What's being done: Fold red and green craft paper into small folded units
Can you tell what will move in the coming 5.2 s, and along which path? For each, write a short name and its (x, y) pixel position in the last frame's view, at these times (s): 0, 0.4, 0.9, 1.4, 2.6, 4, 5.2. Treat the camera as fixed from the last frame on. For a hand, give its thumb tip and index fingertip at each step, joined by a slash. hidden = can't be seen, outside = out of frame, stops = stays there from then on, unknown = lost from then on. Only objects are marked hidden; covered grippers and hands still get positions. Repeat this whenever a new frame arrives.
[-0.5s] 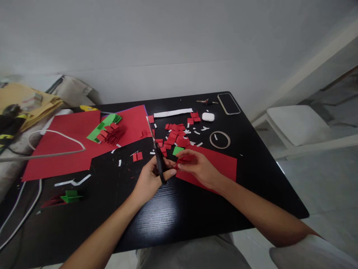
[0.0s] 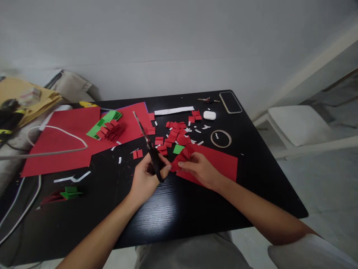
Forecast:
black-handled scissors: (150, 148) (154, 151) (164, 152) (171, 160) stops
long folded red paper strip: (180, 159) (173, 170) (189, 139) (193, 136) (189, 138) (189, 139) (187, 142)
left hand: (174, 166)/(165, 162) (172, 167)/(166, 161) (167, 173)/(155, 166) (166, 173)/(154, 177) (165, 171)/(154, 176) (164, 170)/(153, 176) (162, 170)/(153, 175)
right hand: (177, 163)/(179, 163) (176, 174)/(174, 166) (193, 141)/(196, 137) (195, 139)/(198, 135) (193, 142)/(195, 139) (192, 143)/(195, 140) (189, 146)/(192, 143)

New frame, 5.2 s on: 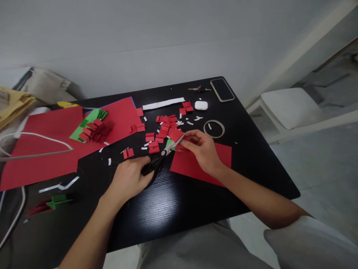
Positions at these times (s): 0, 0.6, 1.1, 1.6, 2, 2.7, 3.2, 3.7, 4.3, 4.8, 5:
black-handled scissors: (162, 155) (162, 155) (151, 145) (142, 140) (142, 140) (140, 143) stops
long folded red paper strip: (177, 136) (177, 136) (179, 141) (176, 149) (171, 154) (167, 168) (164, 164) (163, 163) (164, 164) (166, 164) (169, 168)
left hand: (155, 168)/(146, 174) (155, 167)/(146, 174) (151, 158)/(139, 168) (139, 152)/(133, 152) (142, 151)/(138, 143) (161, 164)/(155, 168) (153, 159)/(156, 165) (163, 162)/(159, 152) (164, 163)/(164, 161) (167, 166)/(166, 163) (167, 171)/(165, 172)
right hand: (179, 140)/(183, 137) (180, 140)/(183, 136) (179, 140)/(182, 137) (172, 160)/(169, 142) (167, 165)/(164, 147) (168, 159)/(169, 167) (169, 172)/(166, 160) (165, 164)/(168, 161) (168, 161)/(167, 162) (166, 167)/(166, 162) (176, 160)/(176, 158)

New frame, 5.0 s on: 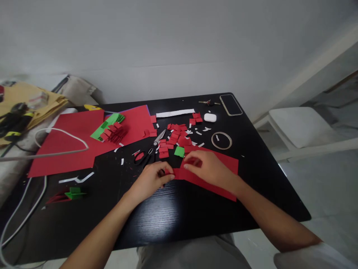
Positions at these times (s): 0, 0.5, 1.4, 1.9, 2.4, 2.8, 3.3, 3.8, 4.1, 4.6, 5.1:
black-handled scissors: (154, 146) (152, 148) (142, 145) (138, 170) (134, 198) (150, 206) (158, 205) (157, 205) (154, 195) (156, 207) (158, 210)
long folded red paper strip: (176, 173) (162, 171) stops
thin roll of white tape: (222, 140) (218, 140) (204, 160) (186, 195) (198, 207) (203, 222) (203, 227) (203, 225) (203, 230) (202, 230) (199, 231)
left hand: (175, 176)/(173, 177) (144, 159)/(140, 166) (133, 162)/(132, 160) unknown
right hand: (185, 166)/(184, 164) (218, 149)/(211, 130) (203, 157)/(199, 141) (192, 182)/(186, 169) (194, 214)/(195, 178) (194, 226)/(192, 193) (197, 232)/(190, 194) (195, 228)/(188, 194) (195, 229)/(189, 198) (195, 228)/(190, 196) (192, 228)/(187, 199)

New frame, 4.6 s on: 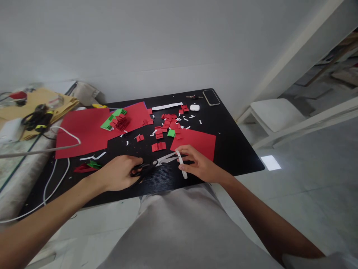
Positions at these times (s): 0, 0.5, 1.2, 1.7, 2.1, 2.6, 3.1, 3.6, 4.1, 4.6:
black-handled scissors: (154, 164) (156, 165) (157, 165) (138, 151) (129, 150) (131, 151) (127, 152) stops
thin roll of white tape: (182, 164) (181, 166) (182, 167) (193, 154) (197, 146) (200, 145) stops
small piece of white tape: hidden hidden hidden hidden hidden (174, 142) (164, 145) (153, 148) (138, 129) (151, 129)
left hand: (140, 174)/(135, 175) (140, 174)/(136, 177) (141, 173)/(139, 177) (133, 162)/(125, 165) (121, 159)/(118, 160) (128, 156)/(127, 158) (164, 146)/(164, 152) (154, 148)/(154, 154) (139, 130)/(141, 135) (153, 135)/(149, 133)
right hand: (179, 167)/(176, 152) (178, 168)/(175, 155) (178, 168)/(176, 156) (190, 158)/(187, 149) (193, 151)/(190, 142) (181, 150)/(175, 141) (170, 157)/(164, 145) (164, 142)/(159, 137) (158, 129)/(157, 131) (151, 129)/(152, 136)

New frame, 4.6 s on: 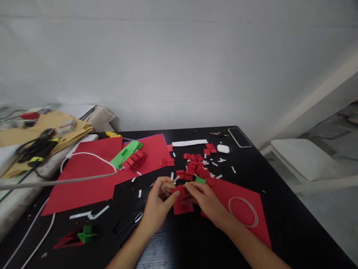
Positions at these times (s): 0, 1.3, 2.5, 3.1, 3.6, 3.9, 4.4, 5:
small folded red paper unit: (180, 193) (182, 197) (182, 197) (181, 199) (184, 195) (185, 200) stops
small piece of white tape: (176, 179) hidden hidden hidden (177, 194) (182, 197) stops
left hand: (180, 191)/(172, 183) (184, 197)/(177, 190) (179, 196)/(172, 188) (180, 198)/(171, 186) (174, 196)/(175, 202) (178, 200)/(179, 204) stops
right hand: (182, 186)/(178, 191) (182, 197)/(183, 196) (185, 197)/(183, 196) (184, 202)/(180, 199) (186, 194)/(185, 193) (185, 197)/(183, 197) stops

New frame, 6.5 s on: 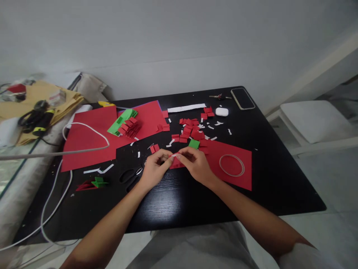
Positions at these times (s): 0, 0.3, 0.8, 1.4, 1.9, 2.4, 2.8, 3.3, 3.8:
black-handled scissors: (139, 171) (139, 171) (139, 171) (139, 171) (145, 166) (145, 166) (144, 168) (159, 177) (168, 184)
thin roll of white tape: (232, 165) (232, 165) (232, 165) (232, 165) (231, 167) (220, 176) (209, 190) (204, 187) (205, 189)
small folded red paper unit: (176, 158) (176, 158) (175, 158) (176, 165) (177, 190) stops
small piece of white tape: (175, 155) (175, 154) (175, 153) (176, 160) (177, 185) stops
left hand: (174, 157)/(173, 159) (173, 156)/(174, 157) (174, 155)/(172, 157) (174, 162)/(173, 166) (148, 172)/(149, 172) (136, 178)/(134, 175) (136, 181)/(133, 178) (154, 197)/(143, 194) (161, 197)/(148, 194)
right hand: (176, 156)/(177, 156) (177, 154)/(177, 156) (177, 154)/(177, 155) (183, 152)/(184, 146) (226, 174)/(219, 155) (217, 180)/(212, 159) (209, 189)/(200, 168) (201, 196)/(195, 167) (201, 198)/(191, 165)

